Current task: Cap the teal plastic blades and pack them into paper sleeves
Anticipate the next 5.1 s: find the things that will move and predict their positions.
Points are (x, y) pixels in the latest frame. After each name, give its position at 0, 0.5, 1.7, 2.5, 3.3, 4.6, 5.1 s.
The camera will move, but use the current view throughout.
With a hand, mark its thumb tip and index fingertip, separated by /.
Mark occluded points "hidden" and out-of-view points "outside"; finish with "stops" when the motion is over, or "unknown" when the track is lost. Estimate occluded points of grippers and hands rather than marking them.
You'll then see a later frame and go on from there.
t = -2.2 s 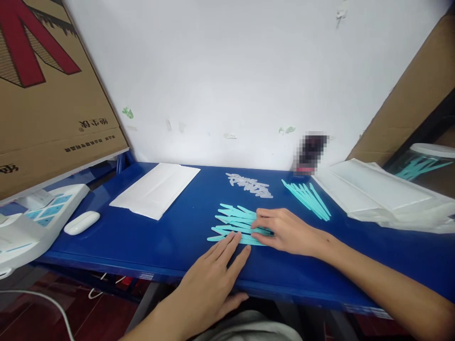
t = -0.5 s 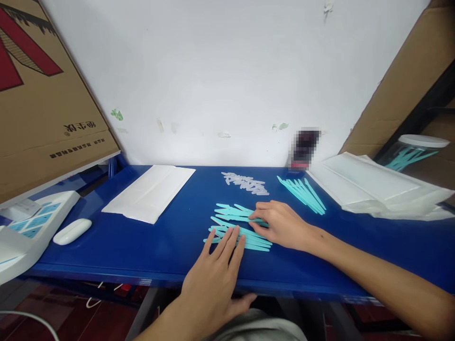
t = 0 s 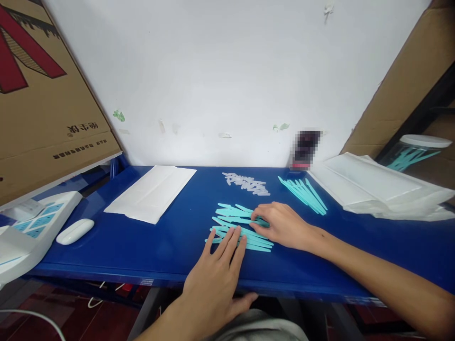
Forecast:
teal plastic blade: hidden hidden (240, 212) (245, 210) (248, 182) (249, 189) (244, 196)
clear plastic cap: hidden hidden hidden (229, 181) (216, 186) (236, 188) (227, 192)
left hand: (257, 295)/(248, 239) (257, 295)/(248, 240) (260, 303)/(250, 237) (225, 187)/(229, 182) (217, 187)/(216, 185) (239, 190)/(242, 186) (225, 194)/(227, 193)
right hand: (252, 223)/(253, 224) (251, 215)/(248, 214) (246, 215)/(239, 208) (260, 211)/(261, 213) (268, 188)/(268, 190) (266, 190)/(262, 192) (264, 211)/(269, 209)

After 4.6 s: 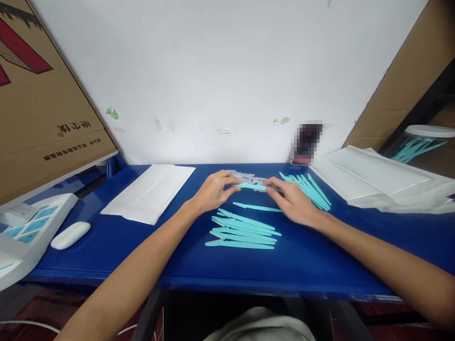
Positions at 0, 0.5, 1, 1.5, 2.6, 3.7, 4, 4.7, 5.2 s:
teal plastic blade: (252, 187) (246, 194) (242, 199) stops
teal plastic blade: (257, 207) (257, 207) (258, 194) (255, 187) (251, 179) (243, 195) stops
teal plastic blade: (246, 219) (246, 219) (246, 219) (246, 219) (246, 219) (246, 219) (245, 219) (250, 183) (253, 179)
clear plastic cap: (237, 186) (229, 190) (223, 194) stops
clear plastic cap: hidden hidden (233, 180) (222, 185) (232, 173) (226, 190) stops
left hand: (240, 187)/(243, 183) (226, 192)/(228, 191) (233, 183)/(239, 178) (225, 185)/(221, 189) (232, 176)/(230, 173) (228, 183)/(228, 186) (225, 179)/(230, 176) (216, 182)/(223, 182) (214, 183)/(227, 177)
right hand: (268, 187)/(264, 188) (267, 208)/(271, 206) (271, 197)/(278, 205) (270, 190)/(274, 198) (270, 185)/(271, 193) (259, 205)/(258, 207) (256, 224)/(255, 227) (265, 192)/(267, 197) (267, 188)/(269, 192)

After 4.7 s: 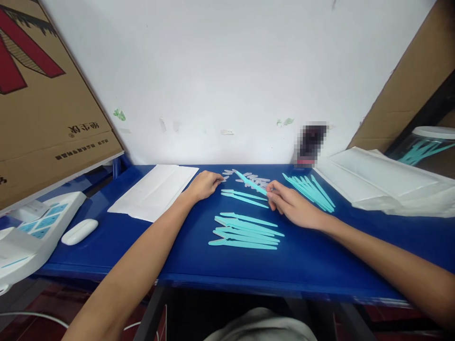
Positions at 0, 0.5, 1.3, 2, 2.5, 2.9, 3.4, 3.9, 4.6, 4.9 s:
teal plastic blade: (252, 184) (256, 180) (258, 178) (255, 183) (253, 184) (253, 181) (253, 186) (248, 202) (247, 206) (247, 206)
teal plastic blade: (248, 219) (248, 219) (248, 219) (248, 219) (248, 219) (248, 219) (248, 219) (248, 219) (246, 216) (247, 209)
clear plastic cap: (224, 179) (223, 178) (225, 181) (223, 169) (231, 172) (231, 171) (238, 179) (232, 199) (229, 203) (229, 203)
clear plastic cap: hidden hidden hidden hidden hidden hidden hidden (226, 180) (217, 180) (219, 174)
left hand: (219, 182)/(226, 182) (217, 183)/(229, 178) (221, 183)/(226, 183) (222, 173)/(222, 168) (232, 173)/(229, 169) (232, 171)/(228, 166) (240, 178)/(237, 173) (223, 178)/(225, 179) (213, 182)/(220, 178) (223, 176)/(225, 177)
right hand: (268, 193)/(270, 198) (270, 189)/(271, 193) (271, 187)/(273, 192) (271, 188)/(268, 193) (270, 190)/(266, 194) (271, 188)/(267, 192) (269, 190)/(264, 193) (260, 206)/(257, 208) (261, 217)/(259, 219) (262, 211)/(265, 217)

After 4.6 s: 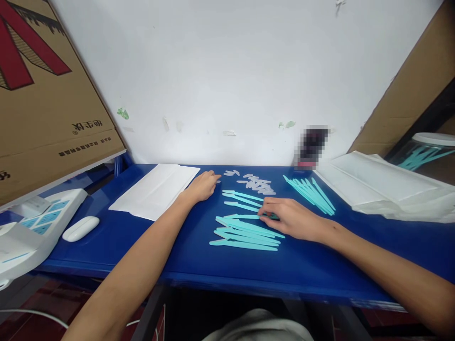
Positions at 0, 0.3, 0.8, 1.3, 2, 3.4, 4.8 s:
teal plastic blade: (247, 217) (248, 210) (255, 188) (253, 189) (253, 188) (248, 212) (248, 212)
teal plastic blade: hidden hidden (250, 226) (250, 226) (250, 226) (248, 224) (256, 188)
clear plastic cap: (218, 181) (221, 174) (233, 176) (230, 181) (237, 182) (227, 210) (227, 210)
clear plastic cap: hidden hidden hidden hidden hidden (210, 178) (234, 182)
left hand: (215, 182)/(221, 179) (224, 177)/(226, 178) (233, 172)/(231, 175) (234, 171)/(229, 180) (238, 172)/(234, 182) (211, 180)/(213, 180) (231, 181)/(230, 184)
right hand: (262, 219)/(259, 221) (263, 212)/(265, 218) (270, 194)/(272, 199) (270, 196)/(266, 199) (270, 195)/(268, 201) (261, 229)/(259, 230) (276, 194)/(275, 196)

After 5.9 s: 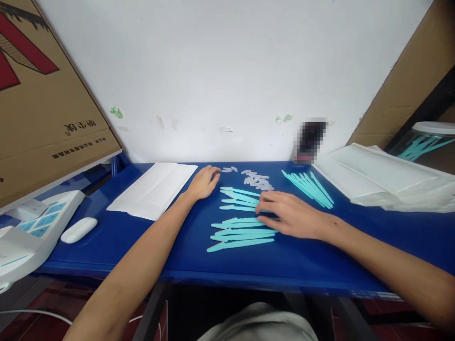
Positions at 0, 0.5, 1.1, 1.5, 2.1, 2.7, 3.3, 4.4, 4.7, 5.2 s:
teal plastic blade: (247, 220) (246, 207) (253, 184) (252, 180) (254, 179) (249, 191) (246, 192) hidden hidden hidden
teal plastic blade: (240, 225) (240, 225) (240, 225) (240, 225) (240, 225) (240, 225) (237, 224) (250, 181) (249, 183) (250, 185)
clear plastic cap: hidden (222, 174) (230, 175) (232, 175) (233, 174) (228, 187) hidden hidden hidden hidden
clear plastic cap: hidden hidden hidden hidden hidden hidden (226, 172) (226, 168) (224, 173) (236, 177)
left hand: (219, 174)/(221, 173) (219, 176)/(223, 175) (227, 176)/(228, 177) (230, 175)/(231, 176) (230, 174)/(231, 174) (234, 177)/(236, 178) (223, 174)/(229, 173) (224, 167)/(227, 167) (226, 165)/(225, 172) (237, 172)/(238, 177)
right hand: (259, 215)/(258, 216) (260, 214)/(267, 219) (268, 189)/(269, 194) (270, 187)/(272, 192) (271, 185)/(273, 191) (266, 192)/(266, 197) (256, 226)/(252, 227) (268, 192)/(270, 196) stops

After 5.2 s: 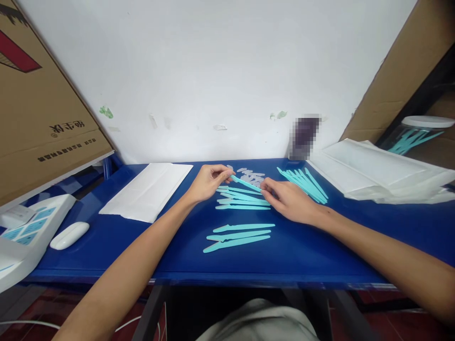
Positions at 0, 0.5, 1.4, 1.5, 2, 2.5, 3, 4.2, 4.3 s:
teal plastic blade: (246, 184) (239, 192) hidden hidden hidden hidden hidden hidden hidden
teal plastic blade: (244, 227) (244, 227) (248, 179) (248, 179) (247, 182) (248, 183) (246, 181) (239, 215) (239, 215)
clear plastic cap: (230, 168) (230, 168) (215, 184) (215, 184) (216, 181) (219, 173) (226, 177) (219, 217) (219, 217)
left hand: (232, 170)/(233, 176) (225, 168)/(232, 165) (208, 184)/(209, 187) (209, 183)/(209, 186) (215, 182)/(215, 180) (217, 174)/(217, 177) (224, 174)/(224, 178) unknown
right hand: (263, 192)/(264, 196) (255, 217)/(252, 216) (264, 186)/(266, 189) (265, 186)/(266, 187) (265, 187)/(265, 189) (266, 187)/(266, 188) (265, 187)/(266, 188) (254, 232)/(252, 231) (256, 231)/(255, 234)

